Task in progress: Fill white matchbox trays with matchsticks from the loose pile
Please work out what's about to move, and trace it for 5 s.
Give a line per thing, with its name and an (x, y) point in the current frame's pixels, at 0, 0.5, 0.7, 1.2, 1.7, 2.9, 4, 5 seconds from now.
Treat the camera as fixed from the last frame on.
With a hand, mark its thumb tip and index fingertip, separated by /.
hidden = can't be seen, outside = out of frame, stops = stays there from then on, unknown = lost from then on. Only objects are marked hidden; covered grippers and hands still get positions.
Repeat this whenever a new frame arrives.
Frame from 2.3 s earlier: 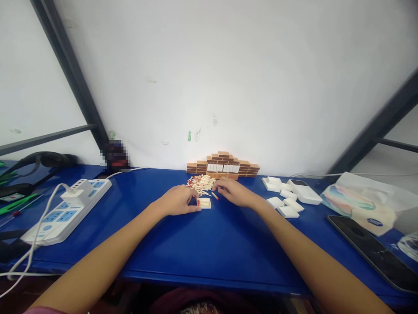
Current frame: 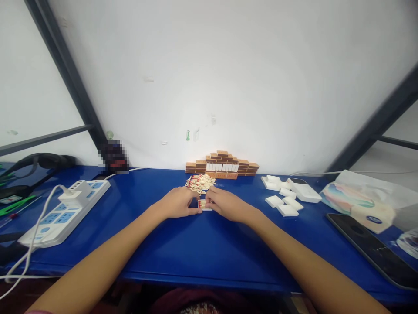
white matchbox tray with matches: (204, 206) (207, 207) (207, 206) (206, 205) (203, 202) (204, 205) (200, 199) (201, 195)
left hand: (202, 212)/(197, 205) (203, 213)/(198, 206) (202, 213)/(198, 206) (202, 212)/(197, 206) (201, 209)/(196, 204) (202, 211)/(195, 205) (198, 205)/(194, 199) (199, 203)/(195, 197)
right hand: (207, 204)/(209, 206) (210, 194)/(213, 195) (207, 194)/(210, 194) (211, 191)/(212, 193) (217, 192)/(217, 194) (208, 200)/(208, 201) (215, 192)/(216, 195) (217, 184)/(216, 187)

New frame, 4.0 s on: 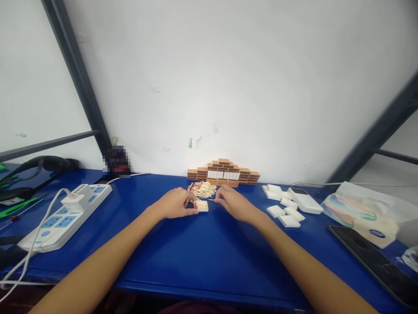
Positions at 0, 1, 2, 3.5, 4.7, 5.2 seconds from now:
white matchbox tray with matches: (201, 206) (202, 201) (200, 199) (194, 192) (206, 197) (205, 200)
left hand: (199, 212)/(195, 206) (200, 209)/(196, 203) (198, 205)/(193, 199) (191, 196)/(187, 191) (203, 203)/(199, 198) (204, 206)/(196, 203)
right hand: (216, 199)/(217, 202) (218, 191)/(217, 194) (211, 204)/(197, 196) (213, 199)/(214, 203) (213, 195)/(211, 198) (214, 230)/(218, 228)

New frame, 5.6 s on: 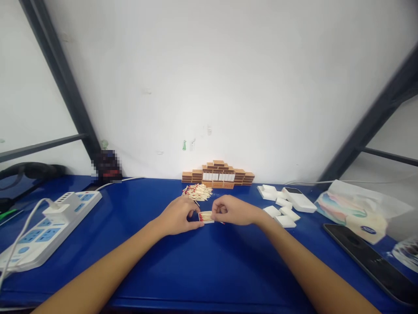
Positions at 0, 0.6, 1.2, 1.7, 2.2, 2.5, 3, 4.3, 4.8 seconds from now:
red-tipped matchstick: (221, 222) (209, 201) (209, 206) (205, 210) hidden hidden hidden hidden hidden
right hand: (212, 219)/(216, 220) (209, 196)/(211, 199) (208, 204)/(212, 204) (207, 211)/(209, 212) (211, 212)/(209, 214) (210, 212)/(209, 214) stops

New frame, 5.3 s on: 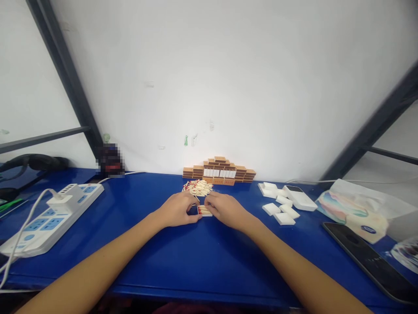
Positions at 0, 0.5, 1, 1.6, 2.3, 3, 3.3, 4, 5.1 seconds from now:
white matchbox tray with matches: (204, 210) (204, 211) (204, 211) (204, 208) (203, 210) (199, 219) (197, 215) (197, 210) (183, 192)
left hand: (201, 216)/(195, 212) (200, 217)/(194, 213) (200, 216)/(194, 212) (199, 214)/(192, 212) (198, 215)/(194, 211) (194, 226)/(192, 218) (192, 222)/(190, 216) (193, 218)/(188, 213) (181, 198)/(177, 193)
right hand: (210, 205)/(208, 209) (206, 210)/(205, 211) (207, 210)/(206, 213) (208, 206)/(209, 209) (230, 181)/(232, 185) (200, 197)/(203, 200) (201, 199)/(204, 202) (206, 201)/(208, 204) (201, 202)/(202, 204)

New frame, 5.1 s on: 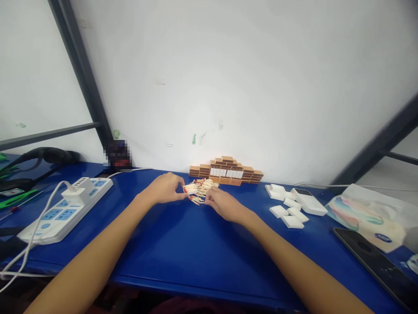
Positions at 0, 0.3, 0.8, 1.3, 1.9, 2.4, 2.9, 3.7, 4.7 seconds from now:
white matchbox tray with matches: (190, 189) (200, 199) (188, 185) (190, 187) (192, 189) (201, 199) (202, 202) (197, 193) (200, 197)
left hand: (188, 196)/(183, 190) (198, 205)/(191, 201) (187, 190)/(182, 186) (187, 191)/(183, 186) (189, 195)/(186, 189) (199, 204)/(192, 200) (199, 206)/(196, 202) (195, 198)/(192, 193) (198, 200)/(195, 196)
right hand: (207, 200)/(208, 202) (208, 193)/(208, 195) (198, 201)/(200, 203) (203, 202)/(204, 203) (208, 198)/(208, 199) (207, 192)/(206, 196) (207, 198)/(208, 200) (210, 192)/(210, 195) (208, 192)/(208, 194)

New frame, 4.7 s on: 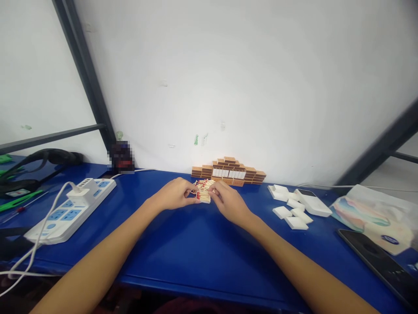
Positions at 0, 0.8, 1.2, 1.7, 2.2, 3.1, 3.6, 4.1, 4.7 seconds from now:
white matchbox tray with matches: (203, 197) (195, 188) (203, 197) (203, 199) (205, 194) (217, 211) stops
brown matchbox sleeve: (261, 173) (261, 173) (261, 173) (261, 173) (261, 173) (262, 173) (273, 164) (214, 186) (204, 189)
left hand: (201, 201)/(198, 196) (192, 191)/(191, 186) (202, 201)/(195, 198) (205, 204)/(199, 200) (203, 199)/(200, 194) (213, 217)/(209, 211) (208, 197)/(206, 187) (210, 195)/(208, 183) (201, 196)/(201, 186)
right hand: (212, 192)/(211, 195) (202, 204)/(204, 206) (208, 193)/(209, 196) (208, 195)/(208, 198) (232, 181)/(233, 184) (266, 171)/(267, 174) (274, 166)/(275, 170) (218, 187)/(220, 196) (220, 214)/(219, 206)

